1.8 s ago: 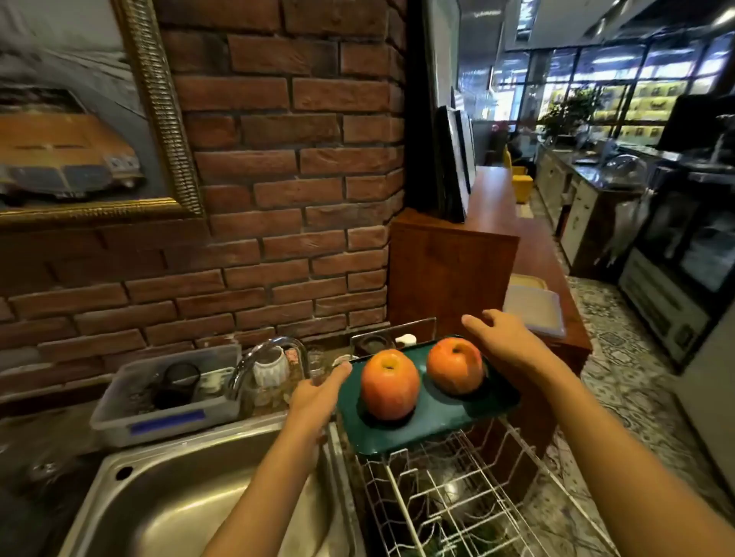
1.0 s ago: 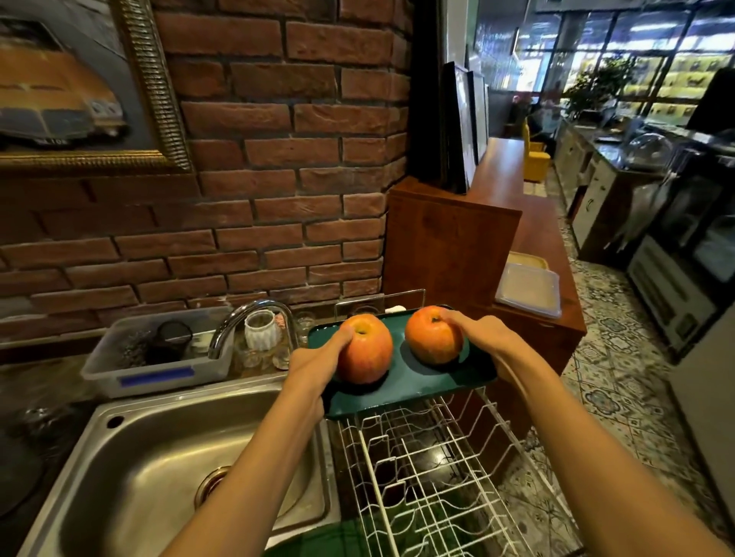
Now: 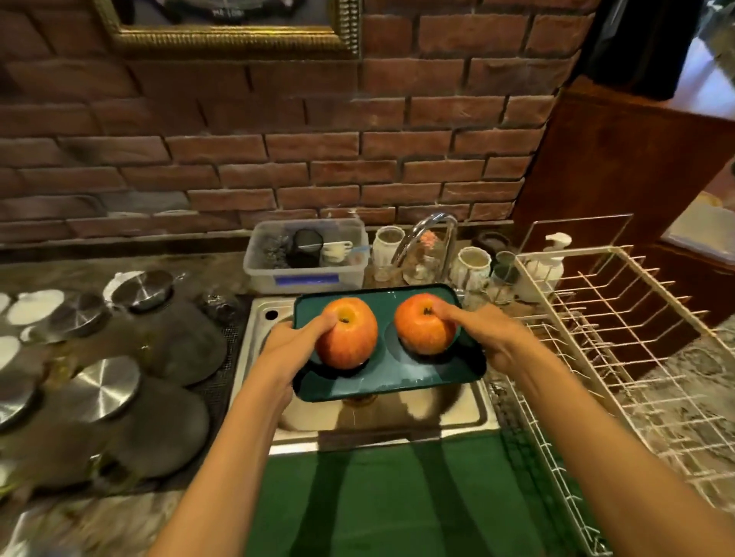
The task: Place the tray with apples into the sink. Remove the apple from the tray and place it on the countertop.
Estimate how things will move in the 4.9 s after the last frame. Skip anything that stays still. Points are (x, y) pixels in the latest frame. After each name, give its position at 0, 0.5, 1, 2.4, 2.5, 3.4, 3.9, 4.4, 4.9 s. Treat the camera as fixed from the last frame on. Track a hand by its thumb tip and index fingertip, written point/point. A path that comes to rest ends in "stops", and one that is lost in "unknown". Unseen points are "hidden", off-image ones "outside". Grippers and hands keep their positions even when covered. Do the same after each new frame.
dark green rectangular tray: (388, 345) (359, 362) (361, 374) stops
yellow-orange apple: (346, 333) (331, 364) (336, 375) (338, 378) (338, 378) (245, 453) (243, 455) (235, 469) (235, 469)
red apple: (425, 324) (387, 356) (385, 370) stops
left hand: (336, 312)/(325, 324) (327, 348)/(303, 354) (333, 361)/(322, 364) (353, 390)/(326, 356) (352, 389)/(328, 356) (271, 471)/(230, 434) (269, 449)/(222, 405) (403, 370)/(373, 338) (402, 375)/(383, 348)
right hand: (430, 303)/(453, 319) (388, 345)/(409, 349) (384, 360)/(402, 366) (446, 425)/(461, 398) (447, 426)/(460, 397) (442, 418)/(458, 397) (445, 418)/(461, 397) (445, 426)/(462, 400) (442, 427)/(458, 399)

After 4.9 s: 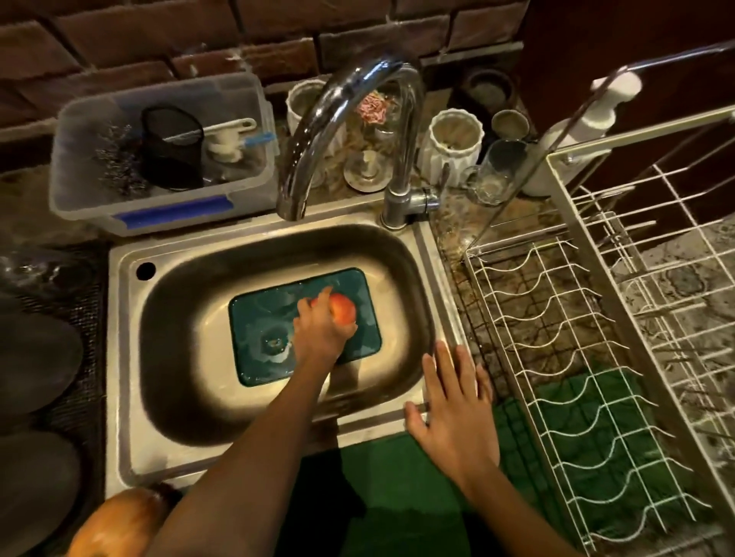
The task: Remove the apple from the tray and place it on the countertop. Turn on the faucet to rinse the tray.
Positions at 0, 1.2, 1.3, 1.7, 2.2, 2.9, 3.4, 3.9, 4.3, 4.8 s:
dark green rectangular tray: (304, 326) (304, 326) (304, 326) (304, 326) (304, 326) (304, 326) (304, 326) (308, 324) (314, 326) (310, 345)
red apple: (339, 310) outside outside outside outside outside outside outside hidden hidden
left hand: (356, 326)/(328, 290) outside outside (152, 527)/(89, 508) (288, 405)/(262, 365) (283, 404)/(258, 365) (283, 403)/(257, 365) (261, 367)/(235, 343) (248, 335)/(239, 332) (233, 344)/(229, 344)
right hand: (410, 404)/(431, 359) (414, 404)/(434, 361) (414, 405)/(434, 360) (415, 396)/(436, 355) (414, 400)/(432, 361) (454, 158)/(459, 178) (464, 162)/(457, 185) (386, 269)/(379, 268) (370, 293)/(360, 307) (367, 300)/(354, 317)

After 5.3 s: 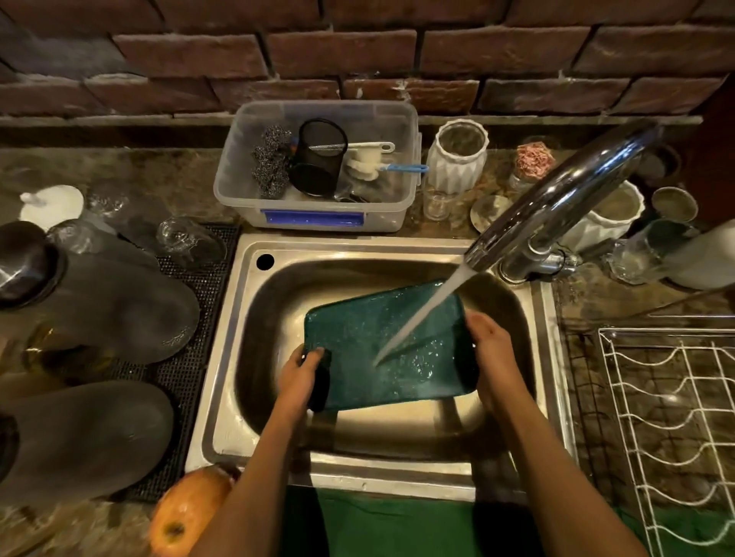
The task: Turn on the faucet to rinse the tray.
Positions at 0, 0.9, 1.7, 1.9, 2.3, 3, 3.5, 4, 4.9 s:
dark green rectangular tray: (389, 347) (381, 345) (394, 348) (389, 339) (386, 343) (391, 354) (381, 363) (381, 361) (379, 368)
left hand: (322, 350)/(326, 346) (287, 334)/(299, 315) (308, 339)/(323, 336) (303, 321)/(317, 310) (288, 343)/(300, 329) (310, 352)/(318, 348) (307, 359)/(317, 353) (306, 357)/(309, 353) (361, 497)/(345, 452)
right hand: (465, 316)/(449, 316) (468, 353)/(453, 339) (481, 352)/(464, 347) (470, 355)/(452, 349) (478, 336)/(463, 322) (469, 354)/(457, 344) (454, 365)/(444, 356) (454, 363)/(448, 356) (510, 376)/(497, 366)

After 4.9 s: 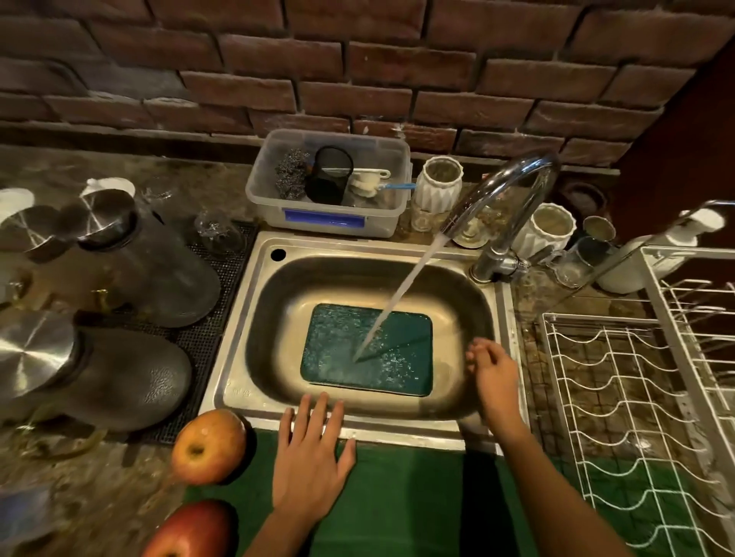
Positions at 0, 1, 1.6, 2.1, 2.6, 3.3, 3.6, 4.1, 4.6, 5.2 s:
dark green rectangular tray: (367, 349) (367, 349) (367, 349) (367, 349) (367, 349) (371, 345) (371, 347) (378, 329) (380, 309) (383, 303)
left hand: (350, 447)/(338, 413) (348, 444)/(335, 415) (347, 440)/(334, 413) (346, 441)/(334, 412) (346, 420)/(335, 395) (308, 339)/(307, 337) (305, 341)/(315, 344) (308, 328)/(318, 326) (295, 315)/(300, 299) (274, 312)/(280, 300)
right hand: (476, 349)/(466, 342) (547, 254)/(515, 259) (545, 250)/(518, 258) (540, 248)/(523, 255) (521, 267)/(509, 269) (434, 364)/(427, 354) (427, 362)/(421, 350) (440, 341)/(436, 330) (459, 323)/(455, 306) (483, 314)/(484, 293)

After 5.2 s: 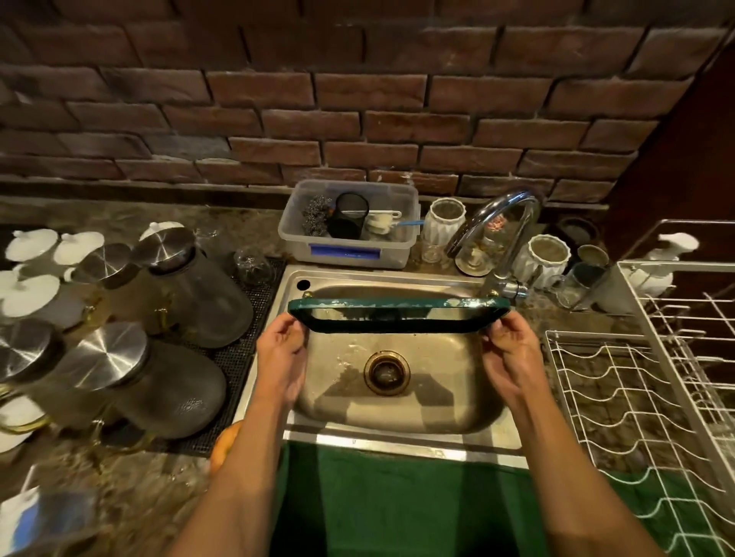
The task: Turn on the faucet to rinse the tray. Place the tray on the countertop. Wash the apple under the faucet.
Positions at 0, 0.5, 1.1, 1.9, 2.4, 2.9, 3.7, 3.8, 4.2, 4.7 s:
dark green rectangular tray: (397, 315) (400, 368) (399, 498) (402, 511) stops
red apple: (215, 550) (215, 550) (215, 550) (215, 550) (215, 550) (215, 550) (223, 539) (204, 539) (284, 386) (416, 316)
left hand: (303, 328)/(310, 315) (302, 376)/(309, 366) (303, 498)/(312, 507) (297, 509)/(306, 510) (297, 511)/(308, 520) (294, 520)/(299, 513) (262, 540)/(194, 516) (247, 531)/(171, 520) (319, 397)/(246, 355) (435, 337)/(406, 290)
right hand: (487, 326)/(485, 307) (495, 385)/(493, 368) (503, 518)/(494, 524) (513, 466)/(511, 454) (489, 433)/(507, 400) (485, 434)/(503, 402) (492, 435)/(508, 403) (493, 435)/(509, 404) (492, 435)/(507, 402) (488, 440)/(501, 404)

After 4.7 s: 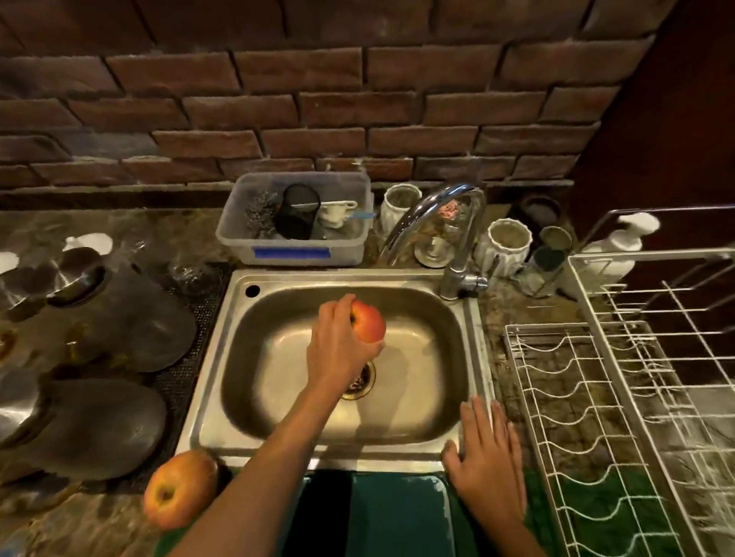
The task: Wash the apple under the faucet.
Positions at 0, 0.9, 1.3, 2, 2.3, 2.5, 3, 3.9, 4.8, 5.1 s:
red apple: (363, 324) (365, 319) (365, 320) (372, 334) (372, 341) (370, 336) (367, 330) (357, 320) (363, 311) (374, 318)
left hand: (386, 344)/(352, 295) (388, 337)/(352, 292) (390, 337)/(352, 294) (367, 309)/(367, 308) (364, 312)/(369, 304) (363, 306)/(368, 293) (360, 299)/(360, 287) (337, 294)/(354, 292) (349, 288)/(359, 296) (361, 293)/(367, 281)
right hand: (449, 446)/(463, 405) (503, 250)/(496, 271) (506, 252)/(493, 277) (383, 297)/(382, 286) (378, 309)/(365, 314) (369, 306)/(354, 312) (356, 311)/(356, 313) (365, 292)/(358, 292) (358, 288)/(354, 283) (369, 295)/(356, 296)

